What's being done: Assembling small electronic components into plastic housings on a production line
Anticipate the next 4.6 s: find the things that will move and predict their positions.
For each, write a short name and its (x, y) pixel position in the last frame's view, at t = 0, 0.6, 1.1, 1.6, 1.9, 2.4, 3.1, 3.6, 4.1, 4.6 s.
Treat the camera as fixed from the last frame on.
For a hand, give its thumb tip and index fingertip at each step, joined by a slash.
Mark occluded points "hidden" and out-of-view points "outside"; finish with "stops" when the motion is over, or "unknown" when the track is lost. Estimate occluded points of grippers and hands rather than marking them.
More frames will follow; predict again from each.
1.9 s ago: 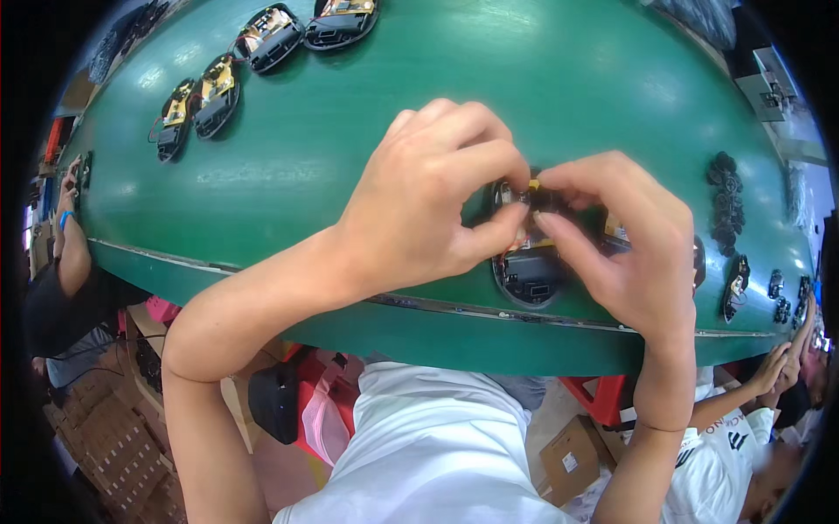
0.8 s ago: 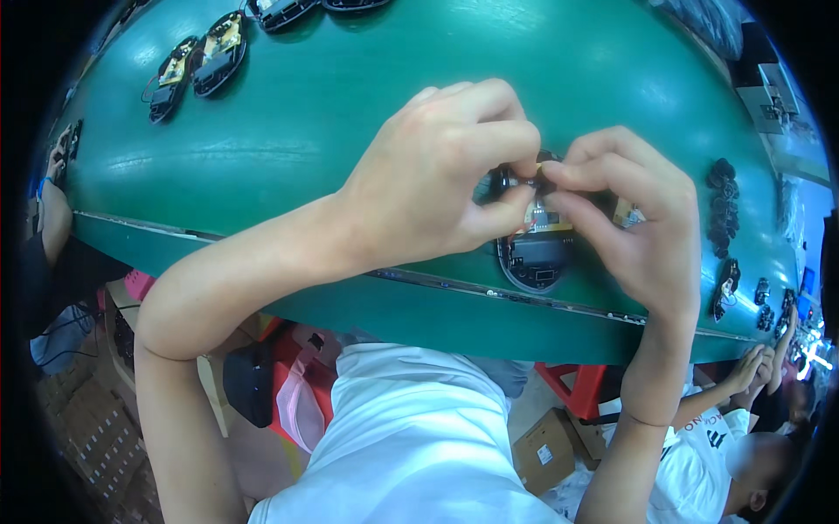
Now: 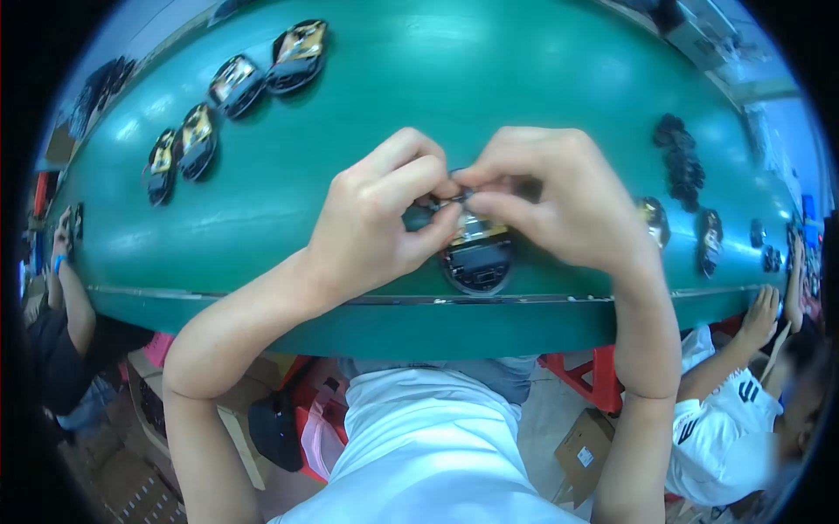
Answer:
black mouse base with yellow circuit board: (476, 238) (461, 223) stops
black mouse base with yellow circuit board: (298, 56) (300, 56) (378, 136) (419, 172) (422, 184) (419, 196) (430, 189) (421, 195) (438, 195) (431, 201)
black scroll wheel: (464, 198) (452, 187) (452, 187) (452, 187) hidden hidden hidden hidden hidden hidden
black scroll wheel: hidden hidden hidden (421, 118) (420, 130) (420, 137) (422, 135) (409, 144) (426, 143) (431, 149)
left hand: (443, 209)/(439, 194) (303, 91)/(303, 41) (354, 125)/(350, 94) (395, 132)/(395, 113) (405, 142)/(405, 121) (403, 143)/(399, 125) (406, 145)/(402, 126) (405, 154)/(397, 140) (414, 145)/(406, 133) (410, 161)/(406, 139)
right hand: (478, 203)/(468, 181) (654, 144)/(665, 134) (658, 141)/(664, 133) (432, 130)/(427, 102) (432, 139)/(436, 111) (429, 149)/(435, 126) (438, 144)/(434, 118) (426, 146)/(422, 123) (446, 157)/(447, 130) (446, 161)/(440, 129)

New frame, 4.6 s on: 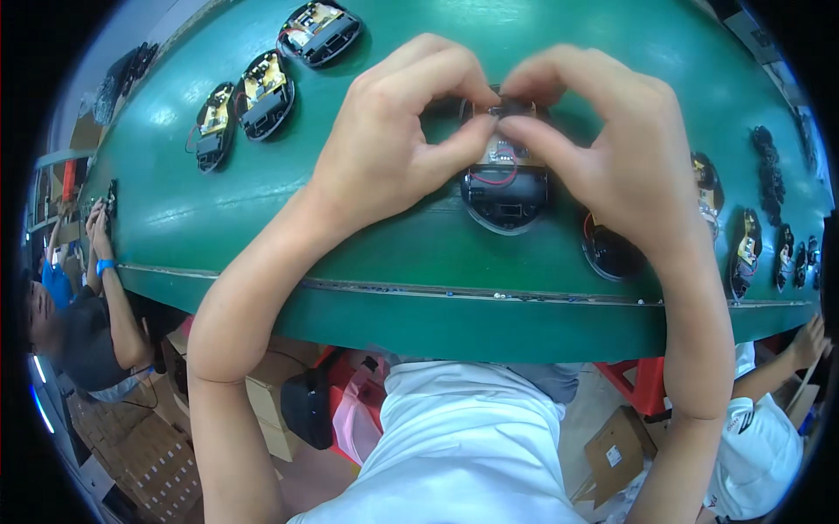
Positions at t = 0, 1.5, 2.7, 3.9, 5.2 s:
black mouse base with yellow circuit board: (505, 170) (535, 180) (552, 187) (591, 194) (621, 173)
black scroll wheel: (506, 109) (536, 111) (547, 130) (581, 135) (608, 120)
left hand: (479, 123)/(475, 96) (512, 117)/(510, 102) (532, 134)/(525, 113) (529, 135)/(535, 118) (532, 136)/(536, 126)
right hand: (525, 125)/(518, 86) (547, 122)/(549, 91) (570, 137)/(551, 101) (608, 143)/(599, 115) (601, 140)/(599, 124)

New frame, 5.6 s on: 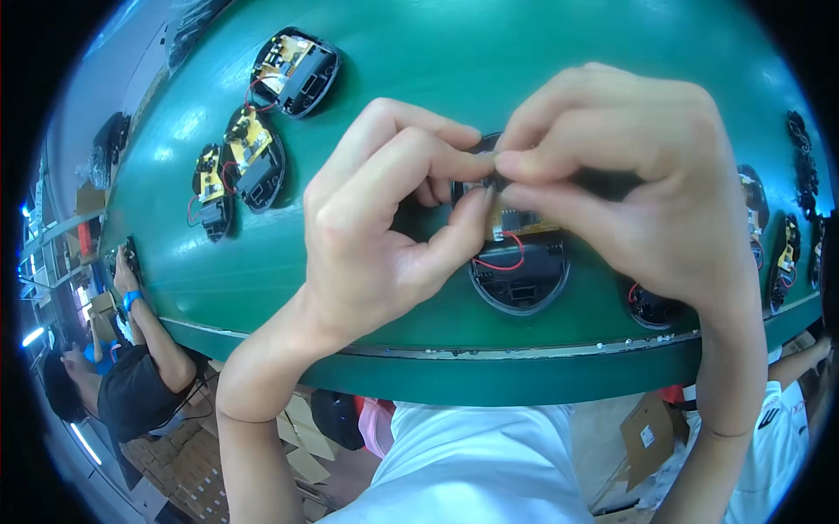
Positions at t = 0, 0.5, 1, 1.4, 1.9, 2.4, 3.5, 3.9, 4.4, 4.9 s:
black mouse base with yellow circuit board: (653, 300) (653, 300) (653, 300) (653, 300) (653, 300) (653, 300) (653, 300) (653, 300) (752, 214) (775, 239)
black mouse base with yellow circuit board: (515, 242) (531, 253) (532, 246) (567, 253) (567, 253) (567, 253) (567, 253) (567, 253) (694, 222) (737, 220)
black mouse base with yellow circuit board: (294, 73) (294, 73) (294, 73) (294, 73) (294, 73) (382, 54) (358, 201) (368, 231) (369, 219) (367, 217)
black mouse base with yellow circuit board: (253, 157) (253, 157) (253, 157) hidden hidden hidden (297, 229) (295, 221) (291, 210) (287, 198)
pile of black scroll wheels: (802, 164) (802, 164) (802, 164) (802, 164) (795, 126) (719, 16) (423, 152) (446, 164) stops
black scroll wheel: (498, 181) (520, 189) (527, 188) (571, 199) stops
left hand: (466, 189)/(463, 167) (490, 184)/(496, 167) (501, 200)/(512, 157) (319, 102)/(302, 39) (351, 121)/(324, 42) (373, 125)/(345, 45) (313, 228)/(312, 208) (373, 274)/(343, 226) (359, 264)/(343, 230) (371, 264)/(362, 211)
right hand: (530, 190)/(528, 163) (559, 195)/(541, 169) (607, 155)/(580, 106) unknown

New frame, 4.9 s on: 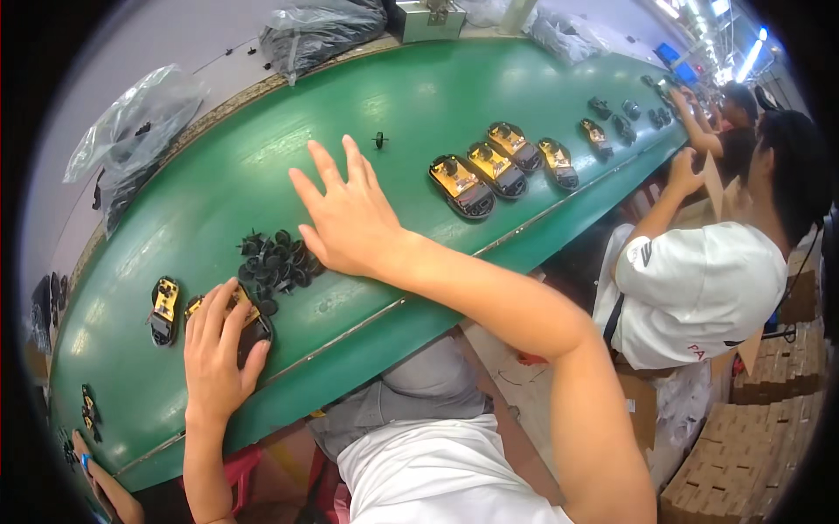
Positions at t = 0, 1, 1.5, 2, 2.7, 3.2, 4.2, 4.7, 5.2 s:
black mouse base with yellow circuit board: (249, 321) (242, 330) (265, 329) (263, 333) (263, 320) (270, 319) (302, 313) stops
black mouse base with yellow circuit board: (199, 309) hidden hidden hidden (244, 331) (244, 331) (244, 314) (238, 316) (253, 309)
black scroll wheel: hidden (249, 291) (263, 295) (259, 303) (259, 304) (262, 302) (276, 293) stops
black scroll wheel: hidden hidden hidden hidden hidden hidden hidden (287, 217) (267, 228)
left hand: (259, 345)/(242, 307) (252, 329)/(228, 304) (256, 318)/(243, 305) (258, 317)/(242, 308) (259, 311)/(245, 311) (262, 313)/(249, 303) (247, 337)/(232, 302) (200, 315)/(207, 291) (244, 307)/(233, 288)
right hand: (306, 224)/(297, 169) (260, 305)/(241, 284) (284, 295)/(256, 281) (278, 297)/(259, 289) (275, 300)/(259, 290) (281, 298)/(257, 285) (299, 231)/(296, 204) (288, 228)/(284, 203) (272, 234)/(261, 220)

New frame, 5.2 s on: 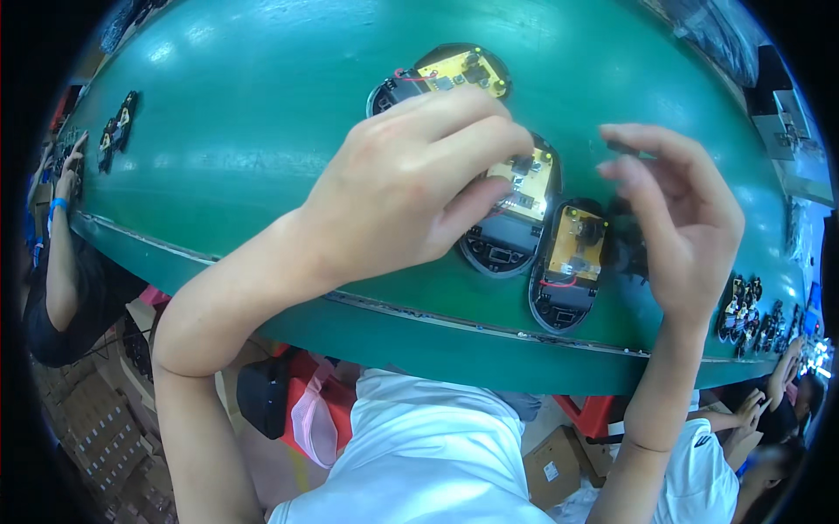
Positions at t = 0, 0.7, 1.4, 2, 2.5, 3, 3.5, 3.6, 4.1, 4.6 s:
black mouse base with yellow circuit board: (511, 207) (526, 239) (538, 257) (536, 269) (536, 279) (539, 264) (554, 266) (551, 264) (582, 293) (582, 293)
black mouse base with yellow circuit board: (442, 81) (442, 81) (442, 81) (442, 81) (442, 81) (442, 81) (442, 81) (442, 81) (442, 81) (525, 95)
black scroll wheel: (619, 151) (549, 180) (552, 193) (553, 205) (548, 212) (551, 206) (560, 208) (561, 211) (561, 222) (561, 222)
left hand: (492, 185)/(517, 158) (512, 181)/(529, 158) (522, 194)/(518, 173) (522, 202)/(522, 181) (529, 206)/(546, 184) (521, 200)/(528, 180) (537, 204)/(547, 193) (533, 206)/(545, 192) (498, 189)/(546, 169) (482, 144)/(534, 102)
right hand: (620, 166)/(618, 133) (569, 191)/(571, 155) (559, 213)/(559, 164) (563, 220)/(570, 187) (560, 227)/(567, 193) (568, 218)/(567, 189) (584, 210)/(591, 186) (575, 223)/(579, 188) (621, 210)/(630, 165) (660, 212)/(665, 182)

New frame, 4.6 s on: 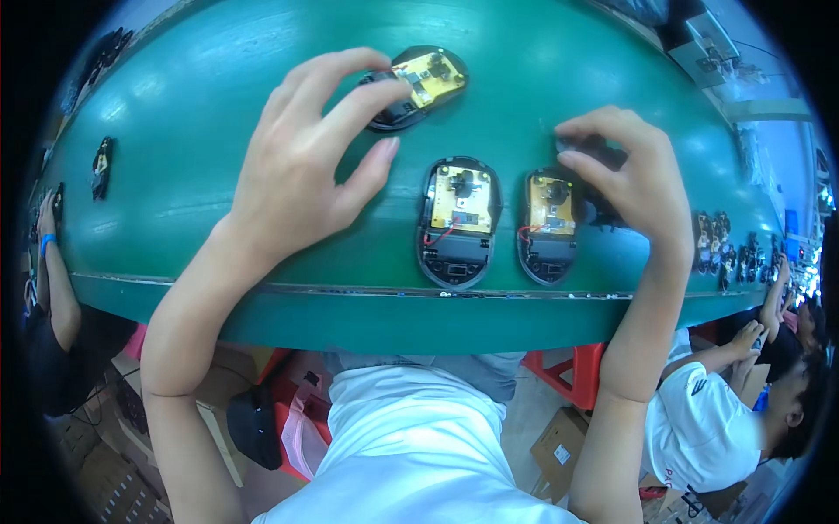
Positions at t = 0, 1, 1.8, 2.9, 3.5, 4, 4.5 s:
black mouse base with yellow circuit board: (412, 86) (443, 158) (451, 165) (447, 171) (414, 206) (407, 227) (403, 233)
left hand: (371, 137)/(402, 88) (389, 141)/(401, 107) (393, 152)/(412, 114) (408, 160)/(421, 115) (393, 178)/(419, 135) (399, 183)/(417, 146) (391, 202)/(435, 181)
right hand: (572, 158)/(570, 129) (468, 160)/(450, 138) (488, 169)/(458, 143) (507, 179)/(472, 146) (484, 215)/(454, 172) (488, 216)/(476, 167) (490, 209)/(475, 158)

